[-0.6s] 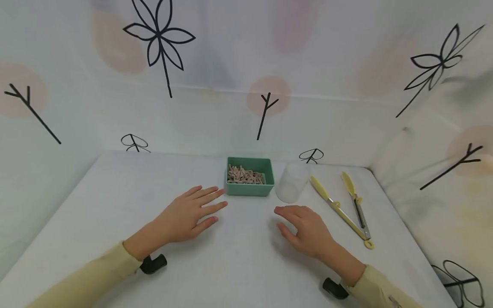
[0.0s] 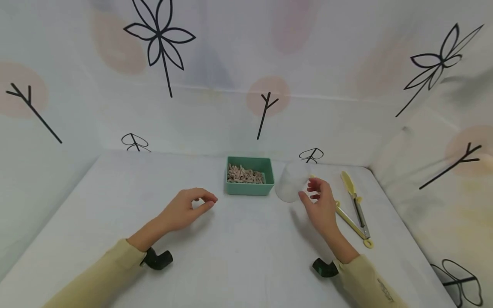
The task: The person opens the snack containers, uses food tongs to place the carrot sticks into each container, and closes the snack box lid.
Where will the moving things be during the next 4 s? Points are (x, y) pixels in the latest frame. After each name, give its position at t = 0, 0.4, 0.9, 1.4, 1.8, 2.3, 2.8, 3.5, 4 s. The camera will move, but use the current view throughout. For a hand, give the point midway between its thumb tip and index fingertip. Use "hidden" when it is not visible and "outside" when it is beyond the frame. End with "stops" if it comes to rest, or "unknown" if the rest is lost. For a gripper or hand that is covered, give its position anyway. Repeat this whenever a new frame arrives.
clear plastic jar: (292, 183) (292, 183) (290, 192) (265, 212) (246, 224) (241, 222) (242, 222) (243, 225) (244, 227)
clear round lid: (298, 169) (299, 169) (298, 177) (279, 200) (266, 215) (268, 216) (268, 218) (266, 222) (269, 224)
left hand: (221, 204) (221, 198) (228, 200) (240, 211) (249, 224) (244, 225) (247, 227) (251, 231) (251, 231)
right hand: (312, 187) (308, 175) (305, 180) (284, 200) (270, 214) (272, 212) (268, 208) (264, 217) (266, 216)

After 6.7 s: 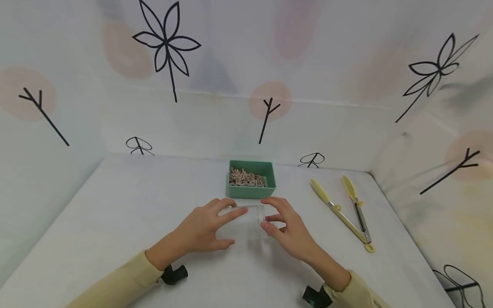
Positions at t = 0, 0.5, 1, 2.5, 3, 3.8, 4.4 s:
clear plastic jar: (238, 224) (237, 225) (232, 222) (209, 205) stops
clear round lid: (262, 221) (264, 223) (278, 223) (307, 230) stops
left hand: (247, 228) (246, 228) (239, 222) (214, 207) (214, 200) (218, 198) (218, 199)
right hand: (267, 213) (268, 226) (279, 223) (311, 225) (358, 211) stops

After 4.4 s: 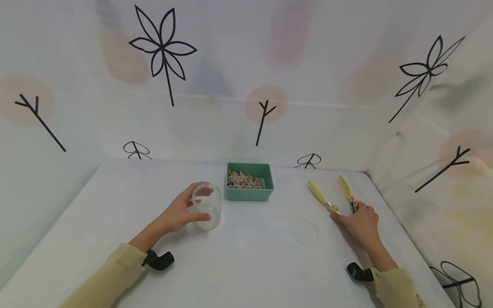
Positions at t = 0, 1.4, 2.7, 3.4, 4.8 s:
clear plastic jar: (207, 207) (208, 206) (209, 205) (210, 202) (212, 197)
yellow food tongs: (344, 208) (284, 180) (274, 177) (271, 180) (253, 175)
left hand: (216, 202) (217, 201) (218, 199) (220, 196) (220, 190)
right hand: (353, 211) (298, 186) (287, 181) (283, 182) (269, 178)

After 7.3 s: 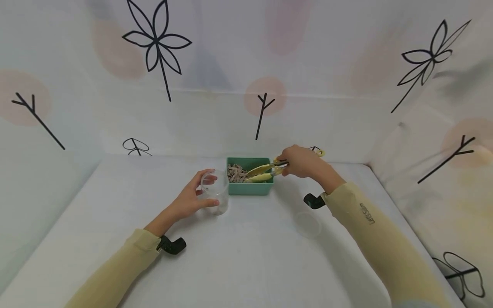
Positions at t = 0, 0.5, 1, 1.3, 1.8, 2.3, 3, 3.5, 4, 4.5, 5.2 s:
yellow food tongs: (276, 169) (279, 167) (278, 162) (277, 166) (272, 165) (273, 160) (251, 175) (249, 175) (247, 173) (262, 166) (279, 169)
bunch of beige sticks: hidden (245, 173) (240, 160) (238, 163) (236, 167) (240, 158) (215, 178) (215, 181) (218, 206) (218, 206) hidden
right hand: (286, 169) (293, 167) (293, 164) (290, 168) (286, 167) (286, 163) (264, 177) (264, 176) (262, 174) (277, 166) (290, 168)

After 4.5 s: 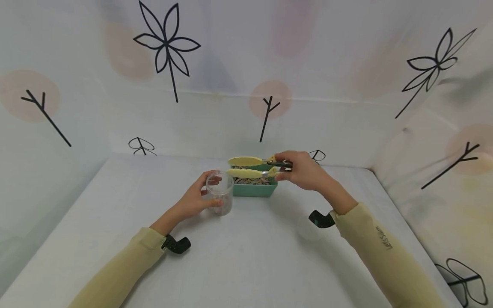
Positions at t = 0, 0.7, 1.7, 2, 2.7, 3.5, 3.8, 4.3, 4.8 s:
yellow food tongs: (267, 168) (282, 172) (274, 172) (277, 171) (267, 172) (278, 166) (281, 165) (282, 162) (266, 170)
bunch of beige sticks: hidden hidden hidden hidden hidden (242, 164) (246, 163) (244, 160) (224, 171)
right hand: (280, 169) (294, 171) (287, 169) (291, 171) (280, 171) (292, 167) (296, 166) (297, 164) (281, 168)

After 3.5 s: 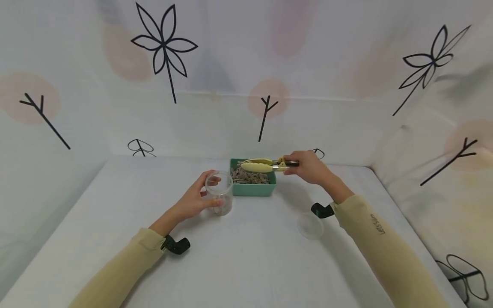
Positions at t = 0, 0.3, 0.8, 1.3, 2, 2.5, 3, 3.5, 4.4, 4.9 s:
yellow food tongs: (277, 165) (280, 164) (281, 161) (265, 169) (255, 173) (268, 164) (276, 171) (271, 173) (275, 167) (277, 158)
bunch of beige sticks: (241, 164) (245, 163) (243, 159) (223, 171) (217, 182) hidden hidden hidden hidden hidden
right hand: (291, 166) (294, 165) (296, 162) (280, 167) (270, 171) (282, 164) (287, 170) (283, 171) (290, 167) (291, 160)

